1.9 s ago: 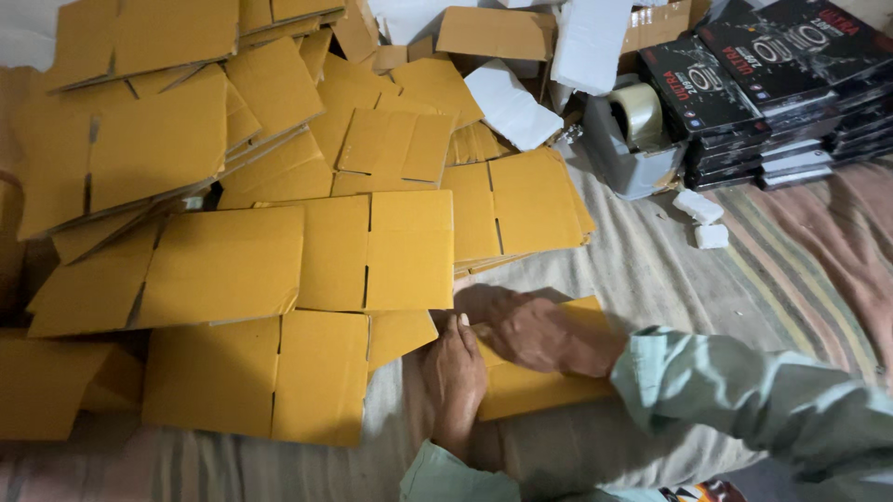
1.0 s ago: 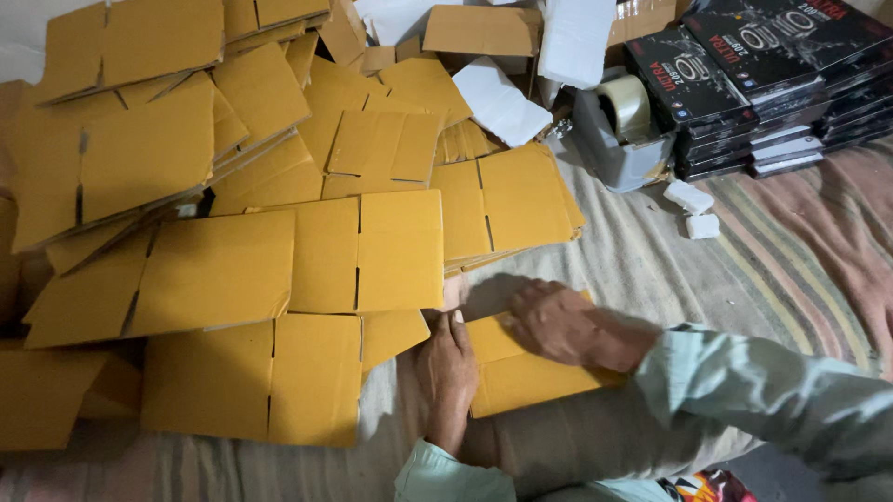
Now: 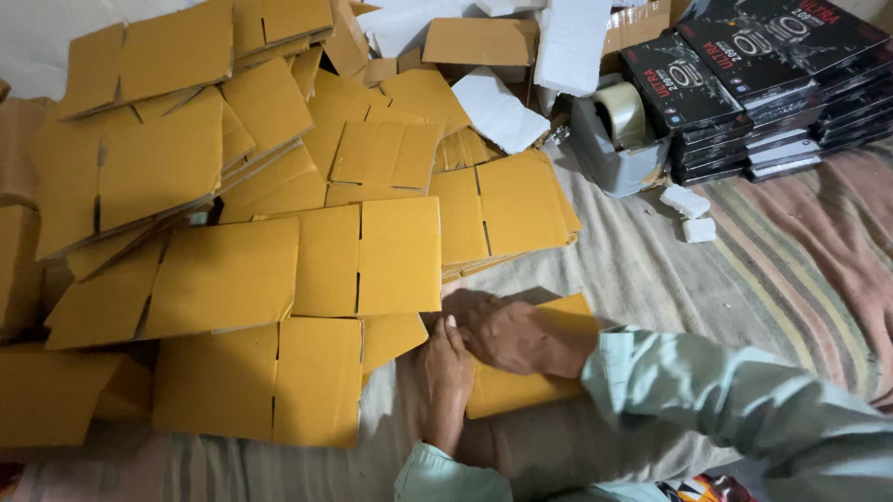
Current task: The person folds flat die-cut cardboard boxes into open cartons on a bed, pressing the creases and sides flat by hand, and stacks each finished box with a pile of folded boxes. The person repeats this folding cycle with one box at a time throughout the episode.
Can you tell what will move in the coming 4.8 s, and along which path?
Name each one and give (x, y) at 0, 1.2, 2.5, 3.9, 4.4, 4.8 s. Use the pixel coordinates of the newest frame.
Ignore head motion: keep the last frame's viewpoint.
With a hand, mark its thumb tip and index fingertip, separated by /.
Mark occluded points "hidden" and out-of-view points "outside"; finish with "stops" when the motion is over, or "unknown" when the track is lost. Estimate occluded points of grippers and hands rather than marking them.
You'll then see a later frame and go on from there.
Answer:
left hand: (451, 317)/(445, 314) (449, 317)/(446, 311) (460, 328)/(455, 332) (446, 322)/(444, 313) (507, 330)/(492, 317) (479, 345)/(453, 320)
right hand: (464, 340)/(461, 310) (513, 329)/(524, 315) (501, 345)/(527, 311) (486, 334)/(497, 320) (516, 341)/(524, 326) (534, 347)/(544, 296)

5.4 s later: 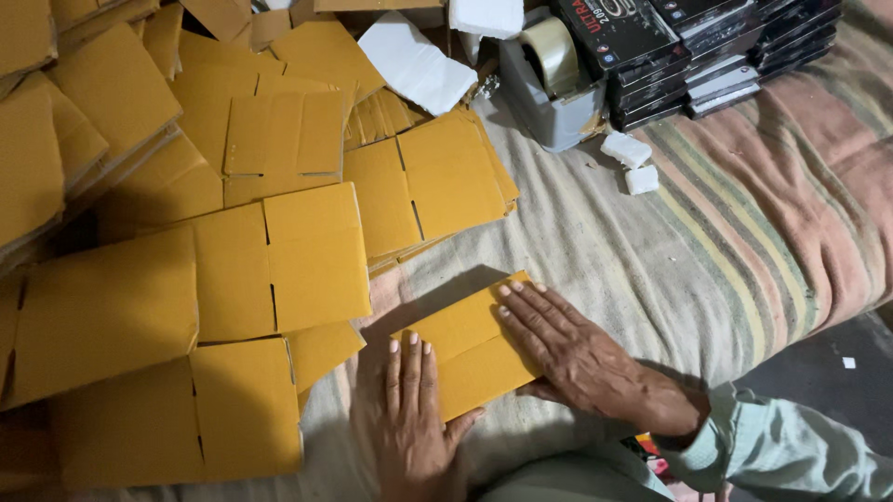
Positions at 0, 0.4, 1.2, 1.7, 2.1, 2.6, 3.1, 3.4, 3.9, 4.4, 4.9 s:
folded yellow cardboard box: (474, 346) (477, 343) (484, 342) (488, 339) (484, 333) stops
left hand: (488, 406)/(426, 338) (494, 401)/(422, 333) (495, 403)/(443, 329) (465, 343)/(419, 313) (459, 334)/(433, 302) (463, 320)/(427, 296) (473, 313)/(442, 291) (460, 313)/(440, 292) (455, 314)/(437, 296) stops
right hand: (513, 390)/(497, 308) (508, 401)/(479, 319) (489, 396)/(461, 328) (493, 338)/(498, 280) (502, 325)/(498, 273) (476, 326)/(489, 269) (488, 312)/(498, 259) (490, 294)/(505, 272) (490, 287)/(504, 270) (477, 306)/(511, 277) (491, 287)/(506, 272)

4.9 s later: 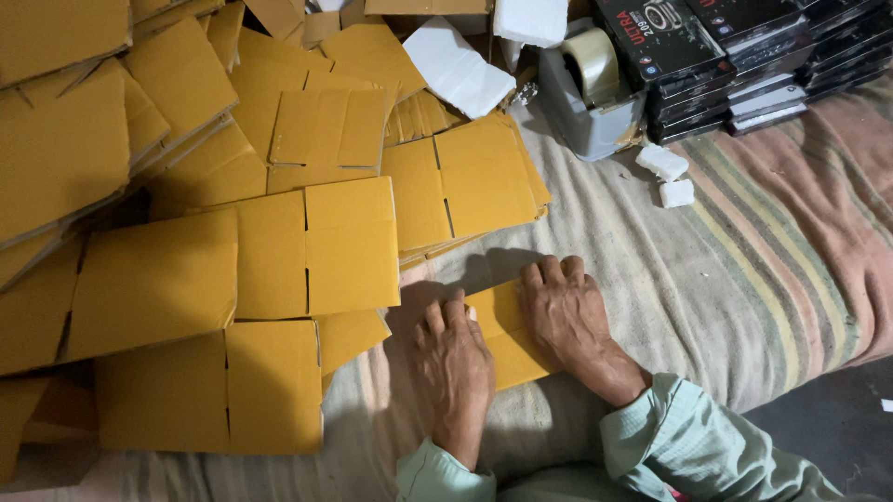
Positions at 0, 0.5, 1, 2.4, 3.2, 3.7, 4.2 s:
left hand: (474, 316)/(459, 293) (475, 315)/(455, 294) (477, 315)/(455, 294) (463, 321)/(440, 289) stops
right hand: (514, 290)/(530, 276) (498, 315)/(531, 274) (505, 312)/(529, 271) (523, 305)/(524, 261) (522, 300)/(526, 267) (520, 298)/(530, 271) (501, 317)/(531, 271)

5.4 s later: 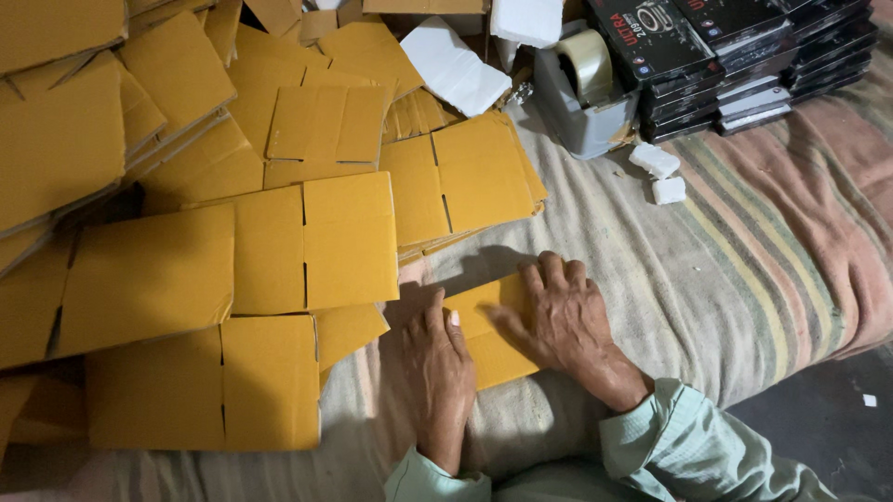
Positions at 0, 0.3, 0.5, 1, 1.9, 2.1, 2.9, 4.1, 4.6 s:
left hand: (458, 314)/(440, 290) (463, 314)/(438, 292) (459, 316)/(439, 292) (466, 318)/(437, 294) (470, 316)/(438, 294) (453, 315)/(438, 291) (462, 301)/(455, 291) (485, 374)/(448, 317) (488, 392)/(443, 322)
right hand: (499, 314)/(528, 266) (501, 310)/(529, 265) (512, 293)/(524, 260) (499, 315)/(525, 262) (502, 311)/(526, 265) (519, 292)/(526, 253) (478, 301)/(482, 289) (519, 350)/(526, 278) (536, 376)/(521, 290)

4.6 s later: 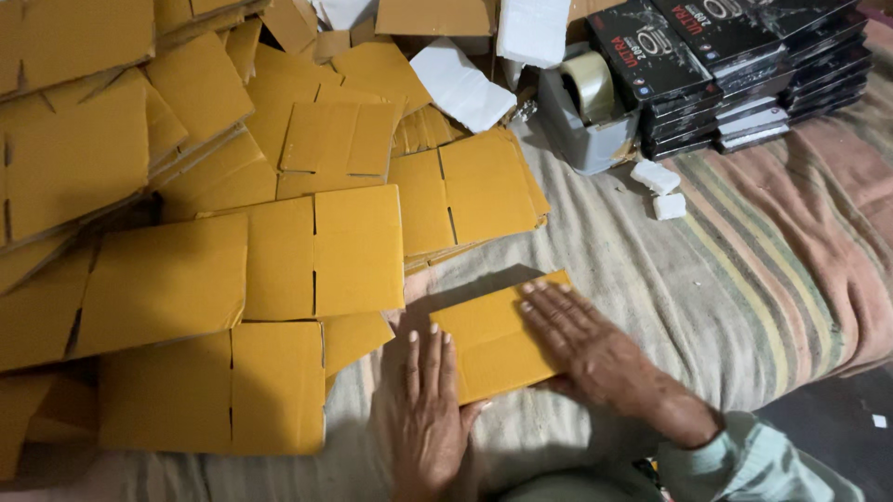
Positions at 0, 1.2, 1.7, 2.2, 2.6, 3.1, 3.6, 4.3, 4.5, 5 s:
left hand: (491, 401)/(447, 331) (492, 399)/(453, 333) (490, 400)/(455, 335) (494, 397)/(458, 329) (503, 385)/(471, 326) (484, 329)/(457, 294) (477, 312)/(461, 292) (460, 318)/(436, 297) (481, 307)/(459, 282) (473, 316)/(448, 284)
right hand: (538, 387)/(524, 301) (545, 371)/(537, 301) (524, 387)/(518, 306) (527, 381)/(509, 311) (508, 388)/(489, 320) (496, 330)/(500, 281) (485, 315)/(492, 279) (526, 292)/(539, 254) (488, 310)/(499, 270) (502, 310)/(505, 258)

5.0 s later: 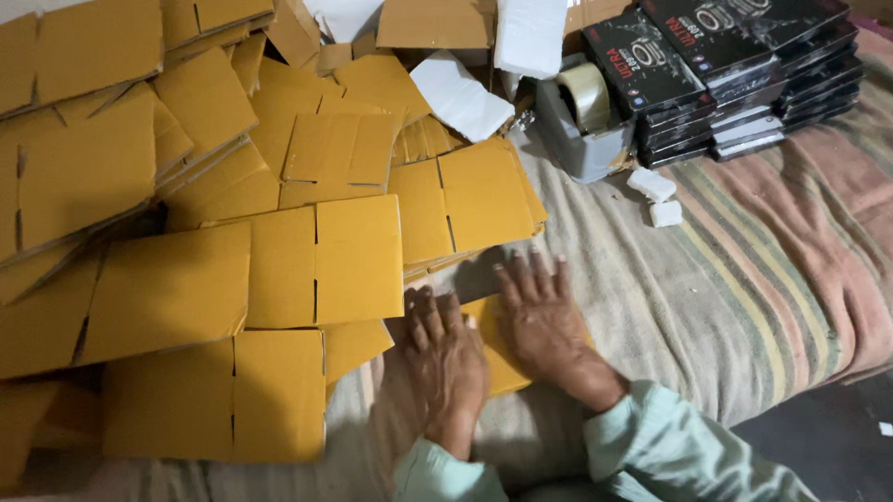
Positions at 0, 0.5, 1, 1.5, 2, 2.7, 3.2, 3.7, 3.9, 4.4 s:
left hand: (471, 322)/(446, 291) (469, 329)/(442, 298) (465, 331)/(439, 300) (464, 338)/(436, 302) (455, 340)/(430, 304) (477, 320)/(455, 289) (479, 319)/(471, 307) (476, 300)/(467, 306) (489, 321)/(463, 297) (512, 395)/(462, 334)
right hand: (501, 317)/(503, 265) (514, 323)/(515, 267) (514, 321)/(514, 265) (535, 311)/(542, 252) (539, 301)/(550, 247) (484, 320)/(489, 265) (482, 319)/(489, 305) (483, 305)/(494, 298) (502, 302)/(516, 286) (544, 357)/(558, 285)

